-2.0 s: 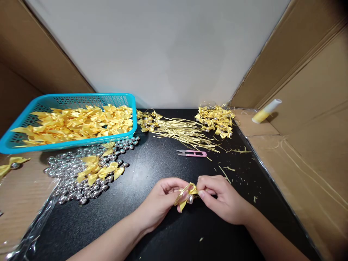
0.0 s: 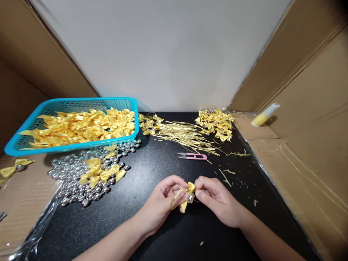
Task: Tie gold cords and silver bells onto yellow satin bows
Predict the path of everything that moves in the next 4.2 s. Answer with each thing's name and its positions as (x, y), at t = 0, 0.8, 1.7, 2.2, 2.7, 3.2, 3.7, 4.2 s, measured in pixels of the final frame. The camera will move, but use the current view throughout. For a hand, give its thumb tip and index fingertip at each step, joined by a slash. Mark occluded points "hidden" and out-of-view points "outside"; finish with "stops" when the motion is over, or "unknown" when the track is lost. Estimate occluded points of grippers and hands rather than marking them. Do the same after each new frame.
right hand: (195, 193)/(198, 202) (199, 195)/(205, 204) (199, 197)/(203, 205) (195, 195)/(198, 204) (194, 193)/(195, 203) (196, 194)/(199, 204) stops

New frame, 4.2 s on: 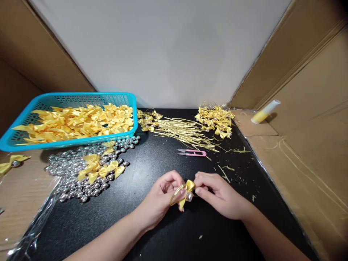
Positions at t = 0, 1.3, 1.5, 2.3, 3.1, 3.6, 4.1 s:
left hand: (188, 190)/(180, 193) (190, 190)/(185, 189) (189, 190)/(184, 190) (190, 190)/(189, 190) (190, 191)/(193, 183) (188, 189)/(186, 189) (189, 189)/(183, 189)
right hand: (195, 189)/(197, 200) (196, 186)/(196, 193) (197, 185)/(196, 191) (196, 186)/(196, 193) (193, 187)/(194, 191) (192, 185)/(194, 190) (195, 185)/(196, 193)

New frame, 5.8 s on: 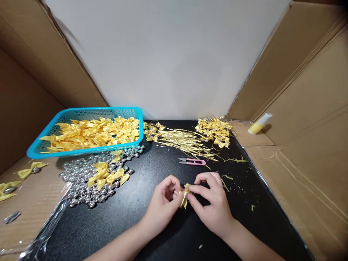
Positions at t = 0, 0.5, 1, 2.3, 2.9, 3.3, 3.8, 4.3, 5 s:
yellow satin bow with silver bell and gold loop: (185, 195) (186, 195) (182, 186) (183, 189) (186, 189) (190, 189) stops
thin yellow sewing thread: hidden hidden (198, 180) (210, 179) hidden hidden hidden hidden (195, 198)
left hand: (189, 190)/(179, 193) (189, 191)/(176, 191) (185, 183)/(176, 184) (186, 186)/(187, 187) (183, 185)/(191, 185) (191, 191)/(194, 186) stops
right hand: (191, 190)/(188, 190) (195, 196)/(191, 203) (218, 180)/(218, 180) (240, 165)/(239, 164) (197, 197)/(193, 194) (198, 198)/(197, 199) (200, 197)/(200, 199) stops

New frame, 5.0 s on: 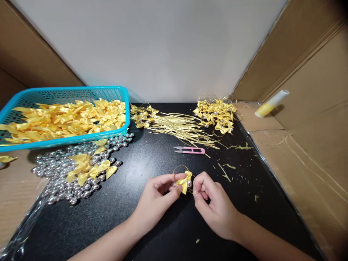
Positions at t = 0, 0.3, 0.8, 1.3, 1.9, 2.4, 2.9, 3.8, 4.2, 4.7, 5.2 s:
yellow satin bow with silver bell and gold loop: (185, 182) (186, 183) (187, 183) (187, 182) (186, 181) (186, 177) (185, 177) (185, 178) (186, 177) (186, 178) (179, 174)
thin yellow sewing thread: (191, 192) hidden hidden hidden hidden hidden (188, 191) hidden hidden hidden (191, 182)
left hand: (185, 188)/(188, 178) (187, 188)/(189, 180) (186, 187)/(189, 179) (186, 185)/(189, 177) (185, 185)/(180, 186) (186, 185)/(184, 187) (183, 180)/(182, 188) (185, 187)/(185, 194) (189, 184)/(185, 188) (186, 181)/(183, 188) (181, 175)/(178, 185)
right hand: (196, 194)/(197, 196) (196, 193)/(197, 195) (195, 192)/(198, 195) (194, 187)/(197, 191) (193, 186)/(196, 192) (194, 186)/(196, 193) (194, 184)/(197, 190) (192, 185)/(195, 192) (191, 185)/(195, 193) (187, 191)/(192, 189) (199, 183)/(200, 188)

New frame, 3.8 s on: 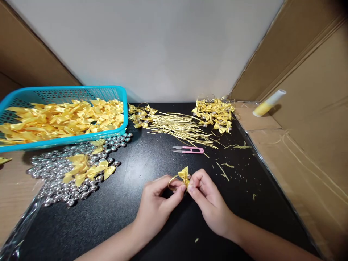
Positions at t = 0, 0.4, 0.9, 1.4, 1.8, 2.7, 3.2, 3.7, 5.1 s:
yellow satin bow with silver bell and gold loop: (184, 178) (185, 177) (185, 177) (179, 174) (184, 180) (186, 186) (184, 188) (187, 190) (183, 178)
thin yellow sewing thread: hidden hidden hidden (190, 181) (193, 171) (186, 176) (184, 178) (186, 178) (213, 174)
left hand: (184, 187)/(184, 193) (188, 184)/(184, 187) (185, 181)/(182, 187) (180, 175)/(177, 185) (185, 181)/(180, 191) (189, 189)/(184, 198) (190, 190)/(185, 199) (189, 190)/(184, 198) (184, 181)/(178, 189)
right hand: (191, 184)/(194, 191) (190, 185)/(194, 193) (187, 191)/(191, 189) (198, 182)/(199, 188) (203, 186)/(200, 186) (190, 187)/(187, 186) (189, 187)/(189, 191) (190, 184)/(191, 188) (261, 162)/(260, 163)

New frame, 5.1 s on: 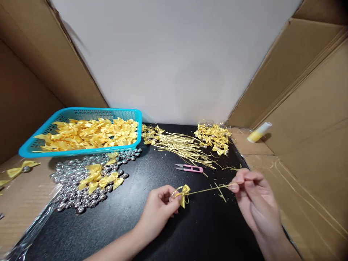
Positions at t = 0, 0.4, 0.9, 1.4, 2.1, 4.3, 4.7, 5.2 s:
yellow satin bow with silver bell and gold loop: (184, 194) (178, 189) (178, 188) (179, 188) (186, 193) (181, 186) (182, 183) (173, 174)
thin yellow sewing thread: (210, 189) (224, 184) (237, 183) (217, 183) (195, 204) (218, 200) (214, 202) (182, 150)
left hand: (185, 197)/(179, 205) (181, 188)/(176, 196) (180, 188)/(175, 196) (181, 189)/(177, 197) (185, 196)/(183, 202) (180, 186)/(175, 182) (210, 229)/(215, 206) (176, 132)/(181, 133)
right hand: (247, 180)/(247, 182) (276, 181)/(283, 182) (302, 176)/(315, 178) (276, 176)/(275, 179) (197, 197)/(210, 200) (286, 186)/(282, 205) (226, 181)/(217, 201) (190, 150)/(188, 148)

